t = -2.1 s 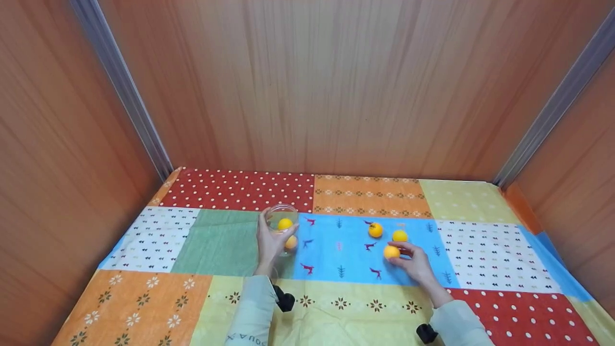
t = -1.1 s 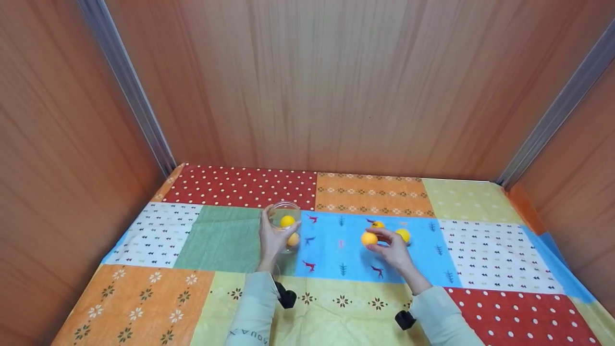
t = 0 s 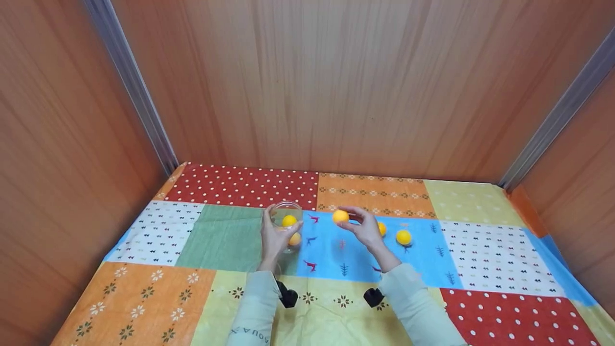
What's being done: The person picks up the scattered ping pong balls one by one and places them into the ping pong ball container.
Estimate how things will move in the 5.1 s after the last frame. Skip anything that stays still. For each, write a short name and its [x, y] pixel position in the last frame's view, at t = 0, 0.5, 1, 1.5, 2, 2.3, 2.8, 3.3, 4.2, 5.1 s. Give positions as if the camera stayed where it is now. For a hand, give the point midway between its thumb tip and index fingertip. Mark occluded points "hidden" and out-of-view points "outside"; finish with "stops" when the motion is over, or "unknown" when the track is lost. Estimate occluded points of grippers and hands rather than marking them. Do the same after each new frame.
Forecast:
light orange ping pong ball: [340, 217] [328, 212] [312, 205] [301, 204] [292, 204] hidden hidden hidden hidden hidden
right hand: [335, 216] [322, 210] [307, 204] [295, 202] [285, 201] [286, 201] [301, 200] [326, 202] [373, 209] [400, 221]

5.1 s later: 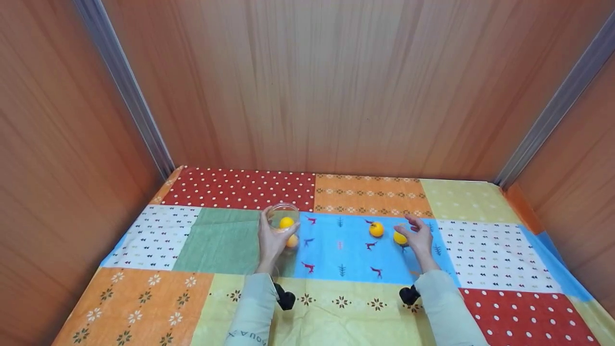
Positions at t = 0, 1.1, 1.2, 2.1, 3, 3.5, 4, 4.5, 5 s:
yellow ping pong ball: [401, 236] [401, 235] [401, 235] [402, 236] [386, 230] [371, 224] [359, 221] [342, 218] [326, 213]
right hand: [397, 221] [395, 235] [396, 236] [397, 235] [380, 229] [366, 224] [353, 220] [336, 218] [319, 214]

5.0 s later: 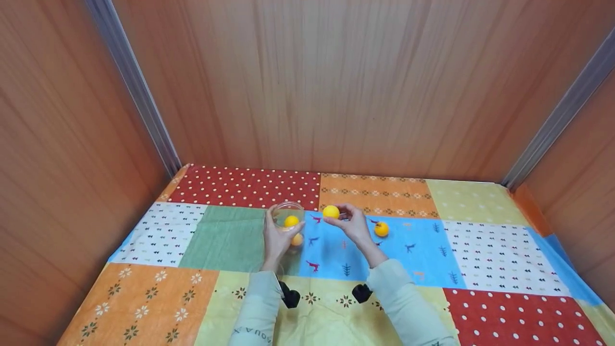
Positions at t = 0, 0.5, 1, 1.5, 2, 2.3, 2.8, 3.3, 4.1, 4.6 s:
yellow ping pong ball: [331, 212] [316, 211] [306, 210] [294, 207] [281, 218] stops
right hand: [324, 213] [310, 211] [300, 210] [288, 207] [289, 205] [299, 202] [319, 201] [343, 201] [370, 212] [376, 219]

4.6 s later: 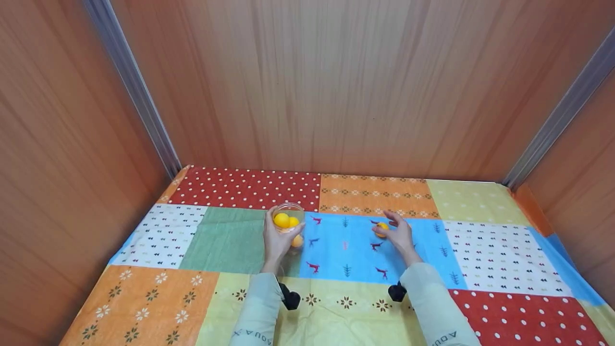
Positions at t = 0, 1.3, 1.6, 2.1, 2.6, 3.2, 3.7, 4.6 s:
orange ping pong ball with dark logo: [381, 230] [382, 230] [381, 229] [377, 229] [367, 227] [350, 223] [339, 221] [313, 213]
right hand: [376, 219] [378, 229] [377, 229] [373, 229] [364, 226] [347, 222] [335, 221] [309, 213]

